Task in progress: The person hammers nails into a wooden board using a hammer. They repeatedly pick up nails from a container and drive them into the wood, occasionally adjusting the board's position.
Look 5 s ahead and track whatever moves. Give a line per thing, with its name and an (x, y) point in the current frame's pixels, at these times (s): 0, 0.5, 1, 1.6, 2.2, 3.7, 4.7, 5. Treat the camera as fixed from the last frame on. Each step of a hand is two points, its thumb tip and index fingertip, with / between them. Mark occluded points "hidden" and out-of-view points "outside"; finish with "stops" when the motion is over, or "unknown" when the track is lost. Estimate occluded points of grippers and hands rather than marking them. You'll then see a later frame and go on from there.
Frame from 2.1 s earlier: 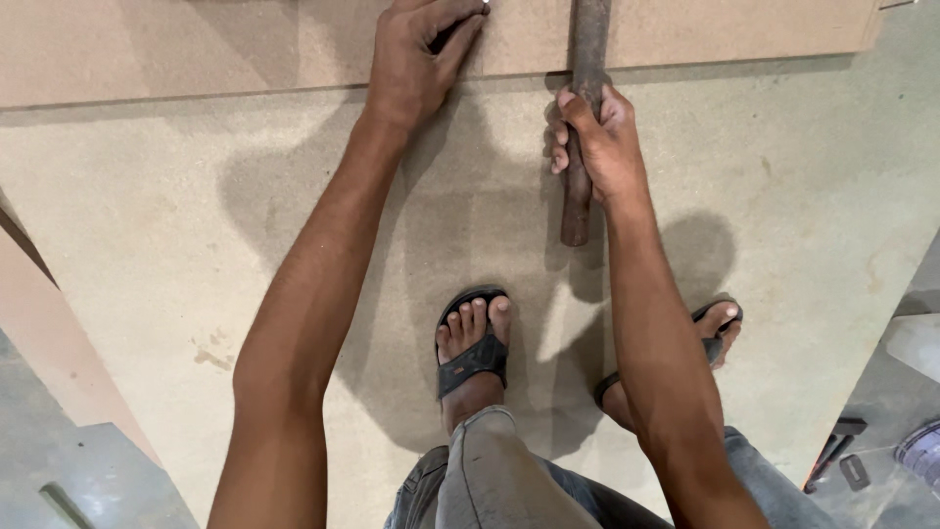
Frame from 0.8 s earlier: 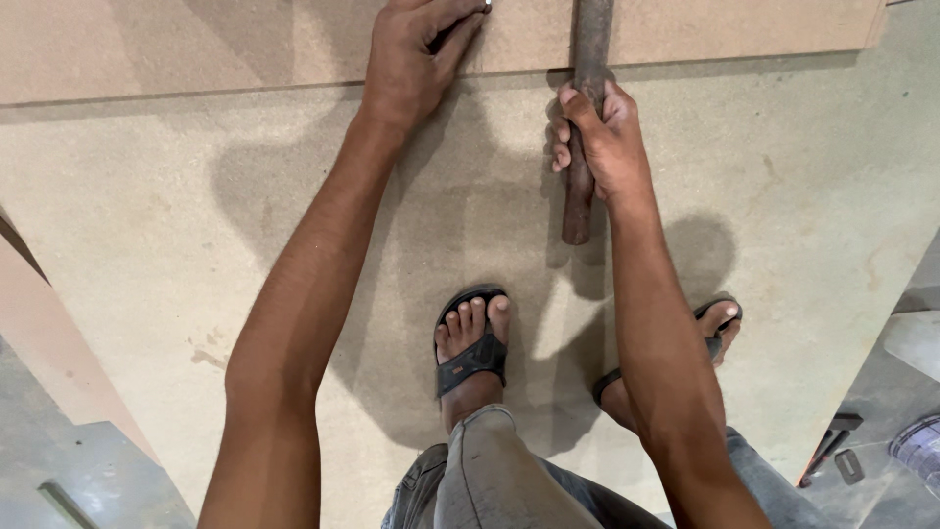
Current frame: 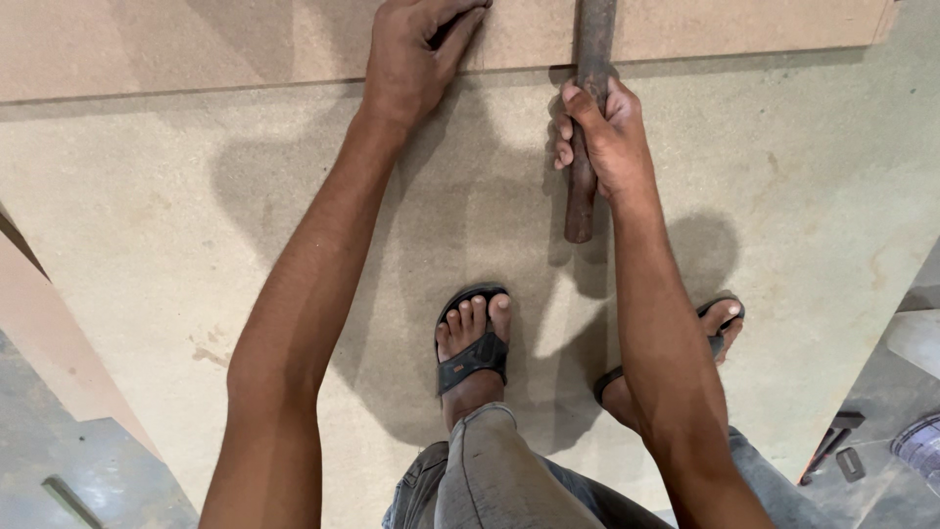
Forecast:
ball-peen hammer: (593, 68) (592, 71) (592, 72) (599, 97) (602, 103) (612, 103) (551, 115) (627, 99)
small steel nail: (489, 1) (488, 3) (485, 16) (482, 30) stops
left hand: (482, 13)/outside (481, 16)/outside (479, 15)/outside (477, 42)/(476, 26) stops
right hand: (564, 83)/(567, 101) (564, 87)/(564, 103) (575, 92)/(565, 92) (610, 189)/(636, 149) (603, 190)/(630, 158) (611, 194)/(640, 161) (574, 197)/(599, 167) (609, 217)/(643, 184)

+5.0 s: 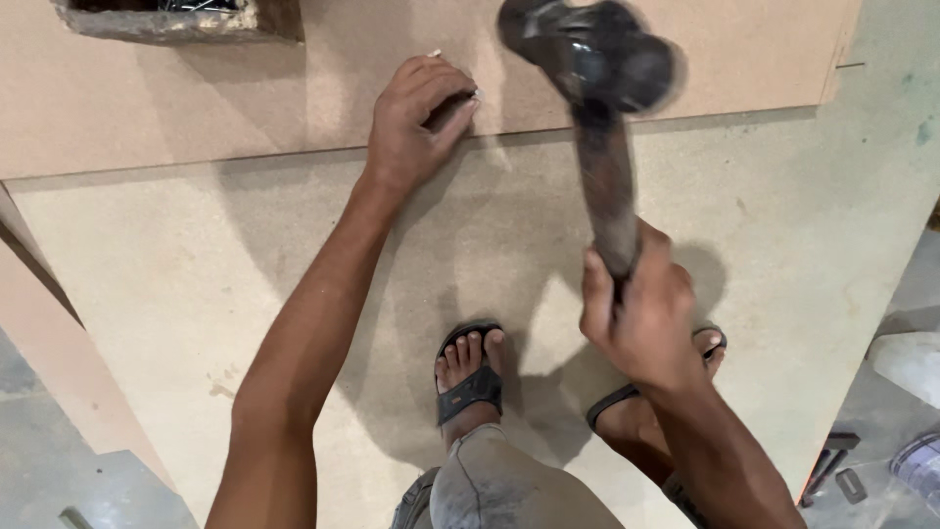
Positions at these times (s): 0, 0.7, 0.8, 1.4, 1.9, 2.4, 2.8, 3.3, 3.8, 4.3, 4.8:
ball-peen hammer: (602, 154) (605, 194) (533, 163) (527, 151) (528, 155) (561, 153) (529, 148) (527, 139) (520, 285) (452, 324) (452, 324)
long tan wooden board: (352, 73) (352, 73) (352, 73) (352, 73) (352, 73) (352, 73) (352, 73) (352, 73) (352, 73) (352, 73) (362, 12)
small steel nail: (476, 94) (462, 94) hidden hidden hidden (461, 95) (485, 89) (517, 80) (550, 72) stops
left hand: (472, 103)/(470, 90) (469, 99)/(464, 90) (465, 100)/(464, 88) (463, 99)/(457, 88) (458, 94)/(450, 85) (463, 94)/(457, 85) (460, 89)/(455, 83) (455, 86)/(450, 81) (330, 109)/(330, 100) (122, 196)/(141, 196) (144, 192)/(163, 190)
right hand: (593, 255)/(621, 226) (571, 252)/(600, 228) (548, 232)/(569, 209) (545, 221)/(569, 194) (541, 232)/(563, 203) (565, 241)/(584, 221) (542, 220)/(562, 195) (530, 213)/(550, 188) (522, 312)/(534, 317) (542, 157)/(551, 156) (542, 121)/(526, 134)

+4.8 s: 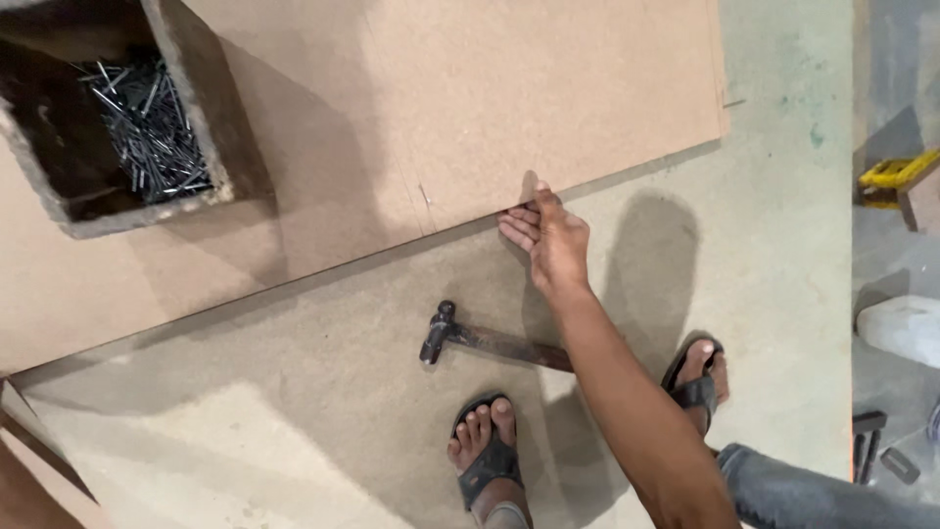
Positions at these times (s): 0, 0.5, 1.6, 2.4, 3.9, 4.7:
ball-peen hammer: (499, 342) (499, 342) (499, 342) (467, 308) (648, 20) outside
long tan wooden board: (382, 125) (393, 129) (436, 23) stops
dark wooden box of nails: (129, 115) (129, 115) (129, 115) (332, 116) (136, 132) (136, 132)
left hand: (181, 320)/(197, 315) (100, 343)/(120, 333) (102, 315)/(130, 345) (273, 121)/(272, 131) (448, 99)/(443, 92) (461, 75)/(463, 57)
right hand: (542, 182)/(527, 197) (571, 165)/(571, 165) (713, 84)/(698, 112) (473, 310)/(480, 280) (599, 14)/outside (569, 4)/outside

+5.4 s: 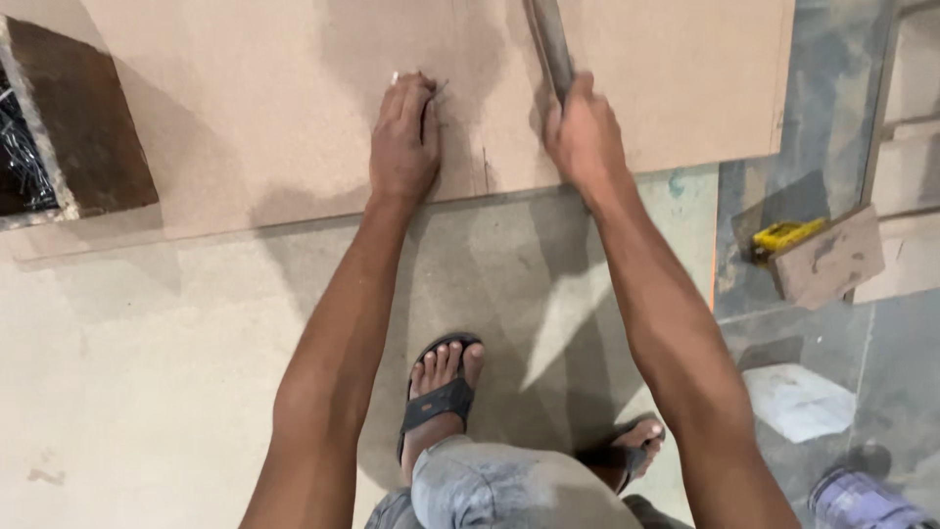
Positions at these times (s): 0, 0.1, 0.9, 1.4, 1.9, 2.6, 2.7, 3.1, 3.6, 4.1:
ball-peen hammer: (558, 66) (562, 119) (568, 219) (563, 207) (562, 213) (563, 216) (564, 216) (565, 216) (577, 222) (550, 228)
small steel nail: (441, 85) (439, 83) hidden hidden (471, 170) hidden hidden hidden hidden hidden
left hand: (429, 104)/(430, 88) (428, 105)/(429, 87) (425, 117)/(424, 100) (430, 120)/(430, 104) (462, 170)/(459, 171) (458, 172)/(452, 188) (459, 172)/(450, 188) (457, 174)/(450, 183) (457, 171)/(446, 187) (461, 173)/(459, 171)
right hand: (556, 109)/(581, 88) (561, 167)/(586, 150) (569, 280)/(587, 270) (565, 261)/(582, 251) (554, 251)/(563, 246) (554, 248)/(563, 244) (555, 248)/(563, 243) (556, 247)/(565, 243) (574, 260)/(590, 251) (563, 283)/(580, 254)

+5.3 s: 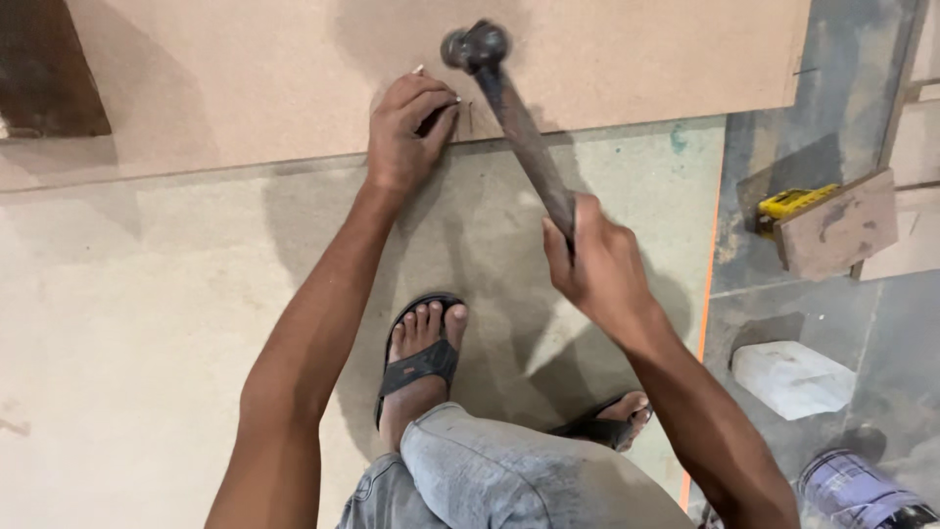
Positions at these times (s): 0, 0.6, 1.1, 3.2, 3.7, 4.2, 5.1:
ball-peen hammer: (526, 144) (551, 143) (569, 163) (587, 137) (599, 105) (604, 26) outside
small steel nail: (458, 100) (456, 101) (457, 100) (485, 99) stops
right hand: (552, 231)/(572, 209) (557, 240)/(581, 212) (560, 241)/(584, 219) (569, 175)/(570, 183) (578, 126)/(581, 136) (580, 40)/(580, 57) outside/(569, 5)

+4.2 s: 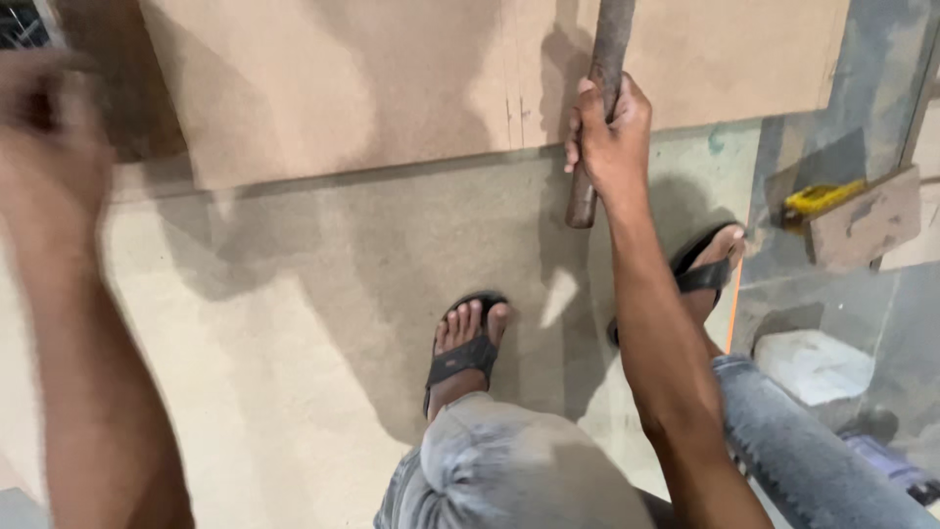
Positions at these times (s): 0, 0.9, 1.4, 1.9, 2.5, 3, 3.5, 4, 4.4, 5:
ball-peen hammer: (607, 71) outside outside outside outside outside outside outside stops
left hand: (39, 73)/(54, 63) outside outside outside outside outside stops
right hand: (585, 83)/(584, 97) (573, 25)/(573, 47) (557, 27)/(558, 51) (555, 22)/(553, 41) (555, 12)/(556, 38) (552, 14)/(556, 36) (551, 13)/(556, 38) (551, 11)/(556, 37) stops

